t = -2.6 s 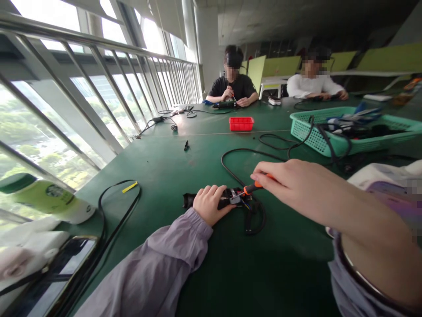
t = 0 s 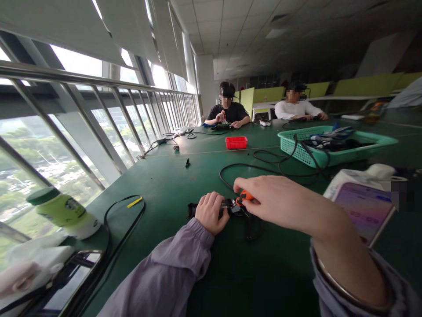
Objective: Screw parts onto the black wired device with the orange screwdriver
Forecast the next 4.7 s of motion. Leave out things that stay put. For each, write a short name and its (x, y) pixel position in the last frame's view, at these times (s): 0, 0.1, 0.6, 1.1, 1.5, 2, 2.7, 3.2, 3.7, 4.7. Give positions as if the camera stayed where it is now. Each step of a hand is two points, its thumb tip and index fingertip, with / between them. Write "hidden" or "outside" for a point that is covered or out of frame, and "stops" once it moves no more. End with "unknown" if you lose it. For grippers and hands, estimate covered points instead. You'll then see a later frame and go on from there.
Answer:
orange and black screwdriver: (243, 198) (245, 198) (243, 197) (248, 192) (249, 199) (240, 202) (239, 190) (273, 214) (274, 229) (273, 237)
left hand: (225, 209)/(225, 204) (225, 208)/(222, 211) (265, 259)/(253, 271) (291, 295)/(272, 294) (280, 264)/(266, 272) (276, 261)/(270, 259) (277, 269)/(283, 245) (280, 272)/(285, 244) (276, 265)/(281, 242) (231, 227)/(231, 222)
right hand: (249, 198)/(247, 203) (248, 197)/(250, 203) (244, 201)/(244, 202) (251, 191)/(244, 188) (247, 189)/(254, 197) (237, 191)/(250, 202) (234, 188)/(235, 184) (274, 211)/(275, 199) (279, 233)/(277, 226) (275, 244)/(277, 234)

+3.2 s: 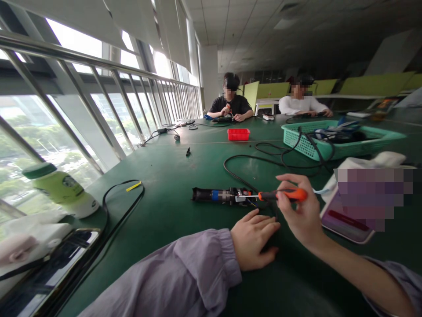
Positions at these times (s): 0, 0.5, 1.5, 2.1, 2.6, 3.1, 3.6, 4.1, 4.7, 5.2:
orange and black screwdriver: (274, 195) (275, 211) (273, 219) (274, 214) (272, 214) (274, 218) (273, 212) (274, 209) (273, 218) (272, 211)
left hand: (278, 255)/(285, 228) (275, 248)/(280, 227) (230, 212)/(230, 207) (231, 211)/(231, 205) stops
right hand: (276, 193)/(277, 181) (279, 216)/(278, 209) (275, 225)/(277, 215) (279, 225)/(282, 211) (277, 226)/(281, 210) (276, 225)/(278, 212) (278, 224)/(283, 209) (279, 221)/(287, 204) (274, 225)/(279, 212) (276, 225)/(283, 209)

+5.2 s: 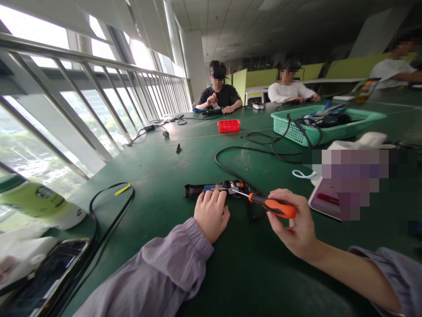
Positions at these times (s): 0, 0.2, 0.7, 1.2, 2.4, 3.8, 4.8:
orange and black screwdriver: (263, 202) (264, 209) (263, 202) (264, 210) (264, 202) (267, 222) (275, 211)
right hand: (268, 214)/(273, 199) (265, 215)/(268, 201) (268, 215)/(272, 199) (264, 217)/(267, 203) (268, 213)/(271, 198) (266, 225)/(266, 225) (276, 214)/(277, 205)

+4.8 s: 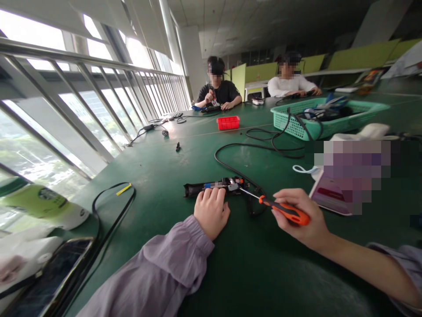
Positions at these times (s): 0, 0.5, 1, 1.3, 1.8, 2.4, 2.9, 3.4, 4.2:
orange and black screwdriver: (274, 206) (275, 193) (275, 194) (274, 196) (276, 201) (274, 194) (276, 205) (274, 197) (274, 196)
right hand: (275, 210)/(276, 200) (279, 202)/(285, 188) (279, 204)/(284, 189) (278, 205)/(283, 190) (278, 206)/(281, 194) (278, 205)/(283, 189) (276, 207)/(278, 197) (277, 206)/(278, 191) (277, 206)/(282, 192)

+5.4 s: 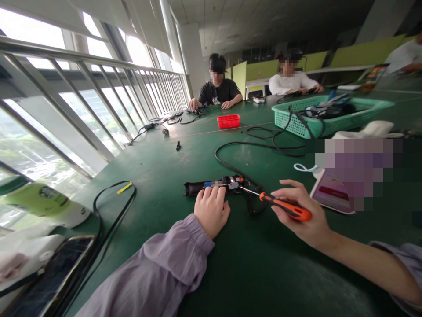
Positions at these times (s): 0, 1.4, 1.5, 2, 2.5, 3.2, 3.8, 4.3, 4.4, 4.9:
orange and black screwdriver: (276, 203) (274, 204) (274, 206) (274, 198) (276, 204) (276, 203) (272, 211) (255, 247) stops
black wired device: (215, 185) (215, 185) (215, 185) (215, 185) (215, 185) (215, 185) (215, 185) (216, 186) (215, 188) (164, 203)
left hand: (225, 202)/(226, 194) (225, 202)/(226, 194) (225, 202)/(226, 194) (225, 202)/(225, 194) (226, 202)/(225, 194) (225, 202)/(226, 194) (225, 201)/(226, 195) (213, 190)/(210, 179) (213, 193)/(208, 185) (166, 211)/(159, 213)
right hand: (274, 207)/(276, 197) (274, 209)/(277, 197) (273, 209)/(274, 201) (276, 207)/(279, 192) (275, 207)/(275, 196) (275, 207)/(277, 196) (268, 218)/(266, 214) (259, 261)/(257, 261) stops

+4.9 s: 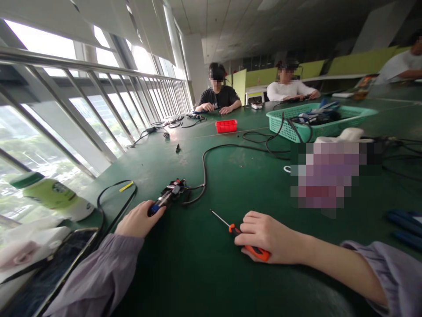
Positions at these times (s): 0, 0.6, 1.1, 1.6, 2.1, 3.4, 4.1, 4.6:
orange and black screwdriver: (241, 236) (241, 235) (241, 234) (258, 241) (244, 227) (257, 192) (254, 200) (249, 207)
black wired device: (163, 200) (132, 195) (131, 193) (203, 194) (213, 176) (211, 176) (205, 181) (201, 183)
left hand: (164, 207)/(158, 209) (127, 201)/(121, 196) (132, 201)/(119, 195) (194, 200)/(193, 190) (210, 178)/(208, 171) (174, 196)/(177, 197) (175, 195)/(178, 196) (181, 196)/(185, 195)
right hand: (245, 250)/(241, 249) (245, 250)/(242, 249) (245, 250)/(239, 246) (255, 255)/(247, 249) (243, 251)/(235, 235) (256, 203)/(252, 192) (253, 205)/(252, 202) (249, 217)/(245, 209)

